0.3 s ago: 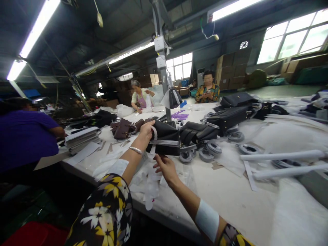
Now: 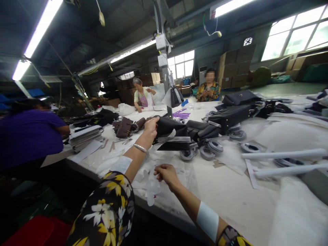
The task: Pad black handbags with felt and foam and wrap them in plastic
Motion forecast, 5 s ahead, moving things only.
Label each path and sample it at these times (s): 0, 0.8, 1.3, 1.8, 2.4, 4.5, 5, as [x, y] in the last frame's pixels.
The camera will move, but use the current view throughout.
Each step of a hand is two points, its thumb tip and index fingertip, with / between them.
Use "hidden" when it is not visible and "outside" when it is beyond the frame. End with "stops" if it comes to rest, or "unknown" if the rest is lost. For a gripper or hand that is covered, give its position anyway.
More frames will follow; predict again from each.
black handbag with gold clasp: [171, 133] [179, 132] [180, 142] [213, 192] [216, 200] [216, 190] [216, 190]
left hand: [155, 115]/[156, 116] [159, 111]/[161, 113] [171, 114]/[169, 115] [206, 161]/[204, 160] [201, 219]/[217, 196] unknown
right hand: [153, 167]/[154, 171] [155, 170]/[158, 176] [214, 156]/[196, 155] [274, 227]/[254, 212] [250, 245]/[230, 196] [254, 125]/[258, 128] [264, 114]/[266, 116]

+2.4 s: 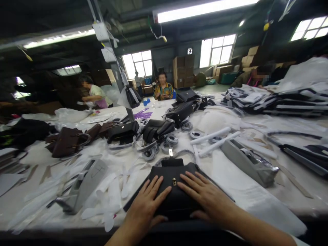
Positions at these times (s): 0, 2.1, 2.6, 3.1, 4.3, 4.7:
black handbag with gold clasp: [173, 189] [176, 178] [176, 178] [175, 191] [178, 191] [175, 186]
thin white felt sheet: hidden hidden [199, 115] [186, 133] hidden [167, 184]
right hand: [194, 216]/[178, 183] [196, 117]/[198, 118] [200, 107]/[201, 109] [178, 132]/[179, 134] unknown

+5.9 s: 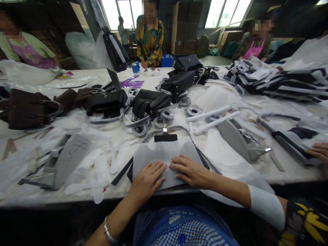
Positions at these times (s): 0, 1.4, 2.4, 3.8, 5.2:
black handbag with gold clasp: [166, 165] [169, 162] [168, 161] [171, 171] [167, 163]
thin white felt sheet: [165, 163] [168, 153] [167, 153] [171, 164] [168, 169]
left hand: [163, 178]/[167, 166] [158, 159]/[162, 153] [162, 152]/[160, 147] [168, 175]/[169, 154] [167, 177]/[167, 166]
right hand: [177, 178]/[168, 169] [184, 163]/[177, 158] [175, 151]/[175, 151] [173, 154]/[174, 148] [173, 170]/[166, 165]

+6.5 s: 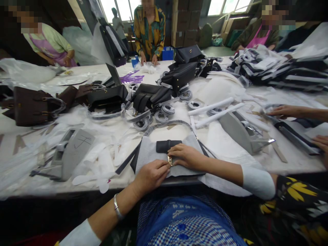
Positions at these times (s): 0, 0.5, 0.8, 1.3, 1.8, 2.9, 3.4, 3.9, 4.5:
left hand: [168, 172]/[172, 167] [168, 172]/[172, 167] [168, 171]/[171, 169] [168, 171]/[172, 167] [167, 170]/[170, 169] [166, 170]/[170, 167] [169, 165]/[169, 156] [171, 162]/[173, 160] [172, 162]/[173, 161]
right hand: [172, 164]/[167, 157] [171, 164]/[168, 158] [170, 165]/[169, 158] [170, 162]/[172, 162] [169, 162]/[171, 162] [170, 163]/[172, 162] [177, 167]/[170, 165] [178, 170]/[171, 166] [178, 171]/[171, 167]

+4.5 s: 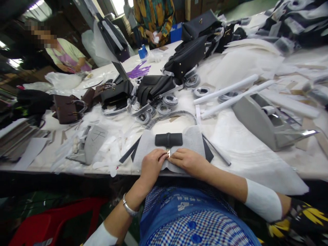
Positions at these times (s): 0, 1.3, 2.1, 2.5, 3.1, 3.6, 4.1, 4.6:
left hand: [168, 155]/[169, 154] [165, 154]/[168, 154] [167, 153]/[169, 153] [165, 160]/[166, 160] [173, 152]/[171, 154] [171, 156]/[172, 159] [157, 171]/[156, 175] [130, 193]/[128, 194]
right hand: [173, 164]/[167, 160] [173, 163]/[167, 160] [173, 163]/[169, 161] [176, 153]/[168, 144] [175, 153]/[168, 144] [177, 152]/[167, 149] stops

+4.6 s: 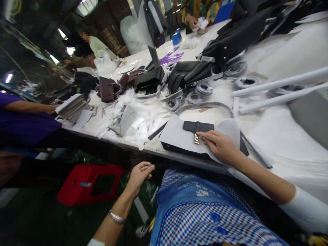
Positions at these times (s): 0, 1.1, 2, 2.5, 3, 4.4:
black handbag with gold clasp: [199, 137] [196, 137] [193, 136] [191, 135] [192, 135] [192, 138]
thin white felt sheet: [198, 140] [195, 139] [193, 139] [191, 138] [192, 137] [192, 140]
left hand: [155, 166]/[152, 167] [154, 159]/[155, 156] [189, 154]/[196, 147] [189, 153]/[195, 146] [189, 153]/[195, 146] [181, 154]/[192, 148]
right hand: [204, 139]/[196, 134] [204, 139]/[196, 134] [198, 136]/[198, 139] [205, 127]/[205, 130] [203, 160]/[191, 149] [192, 155]/[185, 139]

